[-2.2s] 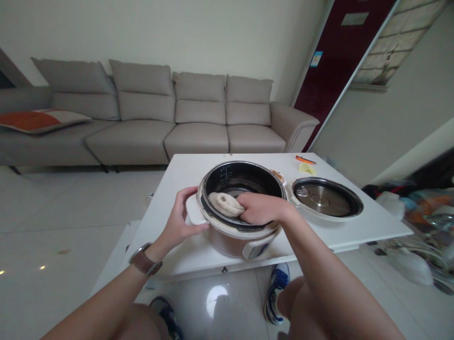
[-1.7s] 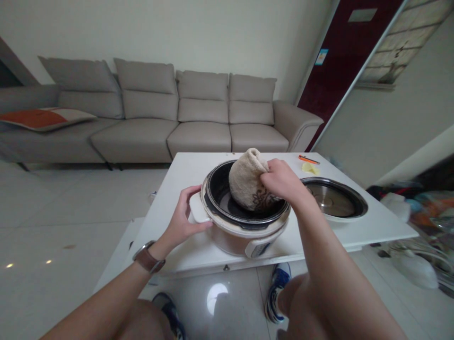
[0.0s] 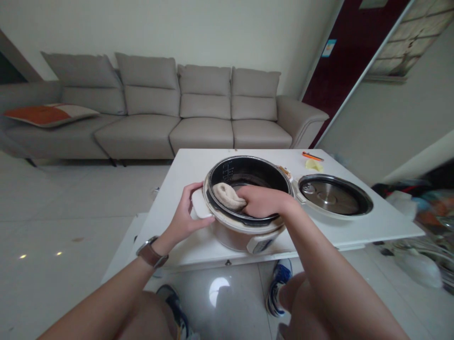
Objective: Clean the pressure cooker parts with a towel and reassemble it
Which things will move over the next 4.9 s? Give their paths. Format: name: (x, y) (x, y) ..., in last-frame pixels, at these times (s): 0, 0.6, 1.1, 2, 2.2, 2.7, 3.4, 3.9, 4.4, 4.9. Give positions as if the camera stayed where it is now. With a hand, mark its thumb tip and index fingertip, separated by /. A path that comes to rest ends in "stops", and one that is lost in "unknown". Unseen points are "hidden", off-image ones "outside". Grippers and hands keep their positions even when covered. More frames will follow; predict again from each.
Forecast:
beige patterned towel: (228, 196) (241, 182) (232, 202) (226, 195) (238, 205) (242, 182) (248, 200) (230, 183) (223, 190) (248, 188)
right hand: (246, 212)/(234, 212) (252, 185)/(247, 184) (249, 212)/(246, 216) (245, 209)/(237, 214) (259, 212)/(255, 218) (251, 180)/(240, 179) (270, 206)/(266, 208) (239, 187)/(226, 182) (237, 208)/(218, 200) (268, 188)/(268, 189)

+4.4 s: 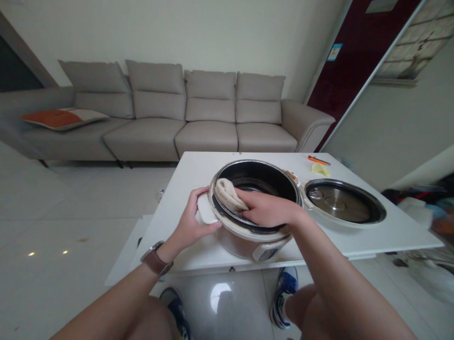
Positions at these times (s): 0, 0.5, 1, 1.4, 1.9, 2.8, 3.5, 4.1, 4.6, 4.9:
beige patterned towel: (229, 195) (254, 193) (228, 189) (245, 209) (254, 182) (255, 193) (229, 191) (255, 193) (230, 193) (246, 205)
right hand: (244, 214)/(224, 205) (275, 194)/(275, 195) (242, 206)/(236, 211) (271, 216)/(267, 222) (265, 186)/(252, 182) (279, 190)/(273, 191) (242, 210)/(231, 209) (275, 194)/(269, 196) (245, 208)/(239, 213) (271, 212)/(266, 219)

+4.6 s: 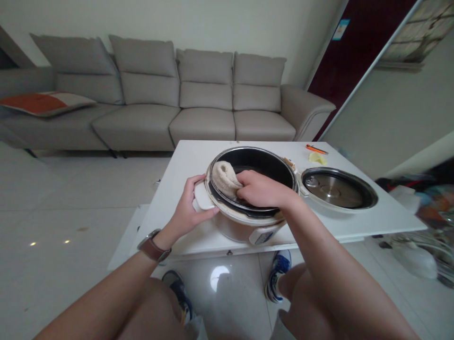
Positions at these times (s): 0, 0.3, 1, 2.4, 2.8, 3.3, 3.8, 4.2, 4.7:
beige patterned towel: (226, 179) (242, 191) (224, 176) (231, 188) (249, 182) (225, 178) (249, 186) (239, 176) (230, 183)
right hand: (241, 194)/(235, 199) (266, 198)/(262, 204) (239, 187)/(224, 187) (250, 199)/(232, 204) (272, 183)/(261, 184) (239, 192)/(222, 186) (272, 189)/(258, 189) (251, 181)/(235, 172) (248, 202)/(234, 203)

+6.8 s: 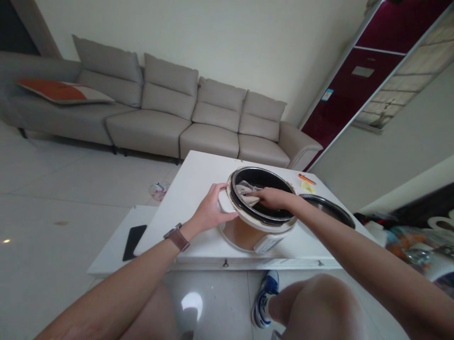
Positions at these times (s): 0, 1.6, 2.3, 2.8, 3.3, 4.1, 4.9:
beige patterned towel: (246, 194) (321, 168) (290, 235) stops
white and gold pressure cooker body: (260, 212) (258, 205) (259, 204) (260, 203) (261, 199) (258, 176) (261, 179)
gold inner pot with black lining: (263, 193) (263, 193) (263, 193) (265, 185) (265, 182) (264, 160) (265, 160)
left hand: (237, 213)/(230, 187) (230, 191)/(217, 178) (232, 184)/(224, 182) unknown
right hand: (258, 203)/(246, 198) (336, 164)/(327, 167) (307, 232)/(307, 228) (277, 227)/(278, 219) (272, 220)/(278, 216) (266, 190)/(272, 190) (278, 175)/(276, 170)

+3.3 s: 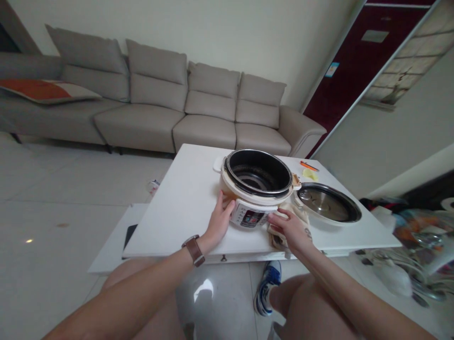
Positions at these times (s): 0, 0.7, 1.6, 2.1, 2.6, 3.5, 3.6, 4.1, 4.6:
white and gold pressure cooker body: (256, 191) (253, 166) (257, 167) stops
gold inner pot with black lining: (259, 173) (258, 147) (260, 146) (260, 147) (261, 145) (278, 120) (280, 116) (240, 149) (212, 215)
right hand: (268, 213)/(275, 209) (263, 181)/(269, 181) (275, 163)/(273, 158) (272, 157)/(267, 158) (267, 161)/(265, 154) (286, 145)/(281, 136) (289, 141)/(284, 131) (241, 166)/(237, 149) (216, 213)/(216, 183)

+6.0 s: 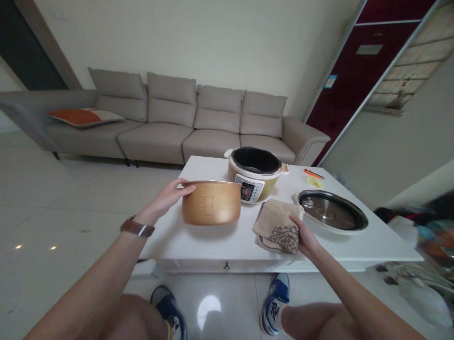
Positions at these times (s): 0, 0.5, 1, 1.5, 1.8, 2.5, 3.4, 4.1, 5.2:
beige patterned towel: (278, 227) (234, 200) (227, 201) (210, 189) (223, 186) (222, 192) (231, 189) (222, 201) (233, 189)
gold inner pot with black lining: (211, 202) (202, 199) (196, 199) (193, 202) (198, 198) (200, 203) (203, 198) (196, 204) (206, 201)
left hand: (198, 187)/(193, 186) (190, 184)/(187, 187) (191, 181)/(184, 192) (187, 177)/(184, 190) (186, 174)/(186, 186) (191, 177)/(188, 191) (184, 177)/(177, 193) (183, 179)/(175, 195) (191, 185)/(183, 198)
right hand: (287, 218)/(282, 219) (228, 206)/(229, 197) (226, 208)/(221, 198) (216, 208)/(204, 187) (229, 205)/(220, 185) (231, 207)/(220, 191) (237, 203)/(231, 186) (225, 213)/(216, 200) (240, 203)/(233, 186)

